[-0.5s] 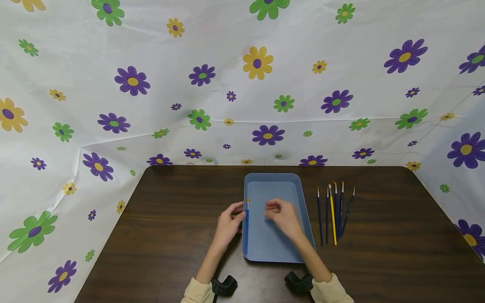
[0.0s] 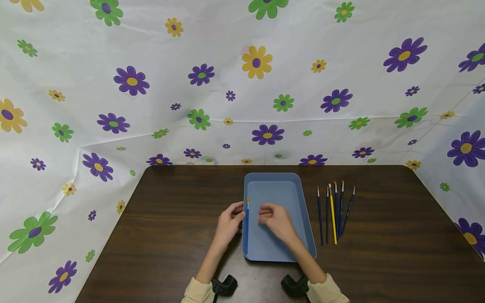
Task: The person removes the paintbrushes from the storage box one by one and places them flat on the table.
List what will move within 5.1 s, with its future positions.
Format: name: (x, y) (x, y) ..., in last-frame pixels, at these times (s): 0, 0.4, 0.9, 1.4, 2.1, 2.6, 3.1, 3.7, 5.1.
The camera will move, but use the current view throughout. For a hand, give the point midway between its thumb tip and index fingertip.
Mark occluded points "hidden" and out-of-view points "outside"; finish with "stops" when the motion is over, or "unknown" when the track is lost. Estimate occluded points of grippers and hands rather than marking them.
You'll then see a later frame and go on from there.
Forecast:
blue paintbrush with orange bristles: (248, 225) (248, 225) (247, 225) (247, 225) (247, 227) (253, 225) (272, 212) (289, 203) (316, 198)
right hand: (262, 216) (256, 219) (252, 221) (250, 221) (249, 225) (256, 220) (275, 205) (293, 196) (321, 196)

